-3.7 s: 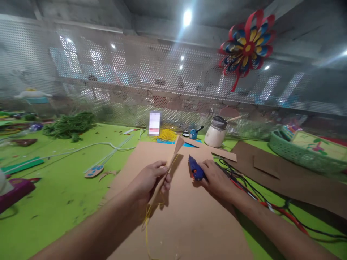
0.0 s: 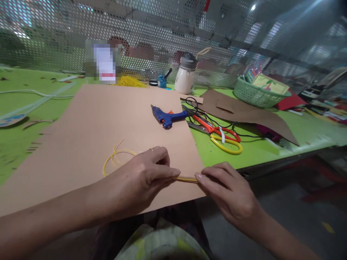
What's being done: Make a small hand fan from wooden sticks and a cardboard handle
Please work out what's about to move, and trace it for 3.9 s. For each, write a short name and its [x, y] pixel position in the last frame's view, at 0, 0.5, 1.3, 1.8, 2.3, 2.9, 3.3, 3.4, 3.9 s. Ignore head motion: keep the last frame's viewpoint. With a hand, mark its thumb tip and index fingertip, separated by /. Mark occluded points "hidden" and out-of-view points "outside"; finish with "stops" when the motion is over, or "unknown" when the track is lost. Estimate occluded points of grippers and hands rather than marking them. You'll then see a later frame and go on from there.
folded wooden stick fan with yellow string: [184, 178] [184, 179] [184, 178] [183, 178] [183, 178] [182, 179] [180, 170] [182, 168] [173, 151]
left hand: [174, 177]/[182, 180] [173, 177]/[179, 182] [172, 177]/[177, 184] [172, 177]/[180, 182] [172, 177]/[180, 182] [173, 176]/[179, 179] [174, 165]/[171, 176] [175, 163]/[174, 171] [163, 150]/[164, 156]
right hand: [208, 186]/[194, 178] [209, 187]/[195, 178] [196, 180]/[192, 178] [197, 180]/[193, 182] [197, 181]/[195, 183] [196, 181]/[197, 184] [195, 171]/[197, 176] [196, 169]/[197, 173] [187, 153]/[194, 158]

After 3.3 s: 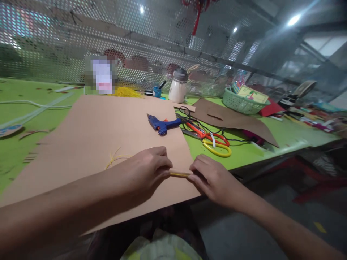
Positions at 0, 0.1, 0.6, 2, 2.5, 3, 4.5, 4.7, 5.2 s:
folded wooden stick fan with yellow string: [177, 173] [178, 171] [170, 156] [128, 109] [93, 47] [35, 21] [102, 41] [93, 54] [96, 103]
left hand: [171, 169]/[168, 180] [172, 167]/[171, 175] [161, 155]/[162, 161] [124, 116]/[131, 126] [94, 70]/[111, 82] [57, 42]/[65, 53] [119, 78]/[111, 69] [115, 87]/[117, 88] [127, 121]/[133, 119]
right hand: [191, 174]/[193, 179] [191, 172]/[193, 176] [182, 157]/[189, 161] [154, 120]/[153, 121] [107, 74]/[106, 82] [108, 139]/[113, 159] [122, 89]/[120, 93] [98, 111]/[93, 105] [130, 135]/[137, 150]

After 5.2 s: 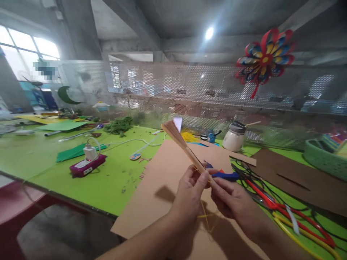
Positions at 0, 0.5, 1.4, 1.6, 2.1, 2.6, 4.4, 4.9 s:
folded wooden stick fan with yellow string: [191, 155] [225, 172] [205, 184] [205, 181] [205, 184] [197, 180] hidden hidden
blue hot glue gun: [218, 174] [218, 174] [218, 174] [218, 174] [218, 174] [218, 174] [207, 149] [212, 151]
tan cardboard strip: [230, 153] [230, 153] [230, 153] [230, 153] [230, 153] [230, 153] [230, 153] [224, 147]
left hand: [209, 173]/[208, 169] [189, 220]/[191, 226] [199, 185]/[199, 192] [201, 184]/[200, 192] [191, 186]/[201, 191] [190, 183]/[190, 190] unknown
right hand: [209, 183]/[208, 194] [254, 188]/[262, 200] [218, 191]/[222, 199] [218, 192]/[222, 198] [216, 190]/[220, 196] [213, 193]/[216, 196] [208, 155]/[208, 151] [249, 147]/[250, 144]

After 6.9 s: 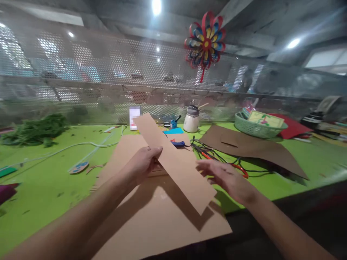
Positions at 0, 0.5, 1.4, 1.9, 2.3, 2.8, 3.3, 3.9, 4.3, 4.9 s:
tan cardboard strip: [173, 160] [169, 155] [169, 166] [166, 162] [173, 165] [167, 172] [165, 168] [169, 160] [169, 161] [174, 166]
left hand: [165, 150]/[170, 149] [160, 144]/[164, 145] [170, 158]/[171, 157] [169, 154]/[172, 153] [160, 147]/[171, 152] [172, 162]/[171, 152] [171, 159]/[165, 151] [172, 160]/[170, 155] [173, 163]/[173, 164] [175, 171]/[175, 174]
right hand: [207, 165]/[198, 164] [199, 190]/[190, 180] [174, 159]/[173, 159] [168, 155]/[166, 149] [171, 152]/[169, 148] [175, 150]/[168, 147] [174, 152]/[168, 146] [168, 153]/[168, 150] [170, 152]/[170, 151] [179, 151]/[181, 149]

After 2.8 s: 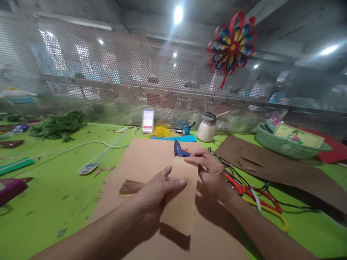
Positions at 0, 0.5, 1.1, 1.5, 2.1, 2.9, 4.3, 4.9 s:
tan cardboard strip: [182, 191] [179, 185] [184, 176] [184, 177] [191, 185] [186, 186] [194, 186] [206, 163]
left hand: [190, 181]/[187, 166] [187, 176]/[179, 163] [189, 177]/[184, 169] [189, 181]/[188, 180] [191, 192]/[190, 195] [189, 189]/[189, 189] [197, 194]/[195, 195] [181, 168]/[172, 177]
right hand: [192, 164]/[185, 160] [192, 168]/[183, 158] [185, 168]/[184, 163] [187, 166]/[185, 164] [198, 168]/[199, 164] [202, 158]/[203, 167] [208, 153]/[204, 168] [245, 146]/[244, 163]

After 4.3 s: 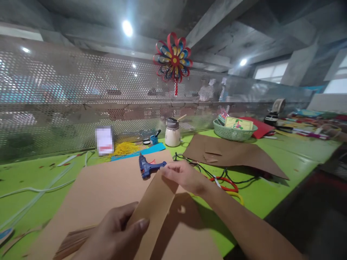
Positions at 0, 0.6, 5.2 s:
tan cardboard strip: [153, 211] [156, 182] [137, 177]
scissors with red and yellow handles: [221, 185] [221, 185] [185, 198]
left hand: [156, 220]/[161, 218] [131, 197]/[121, 213] [127, 190]/[128, 192]
right hand: [161, 168]/[166, 183] [184, 154]/[192, 169] [208, 194]/[173, 215]

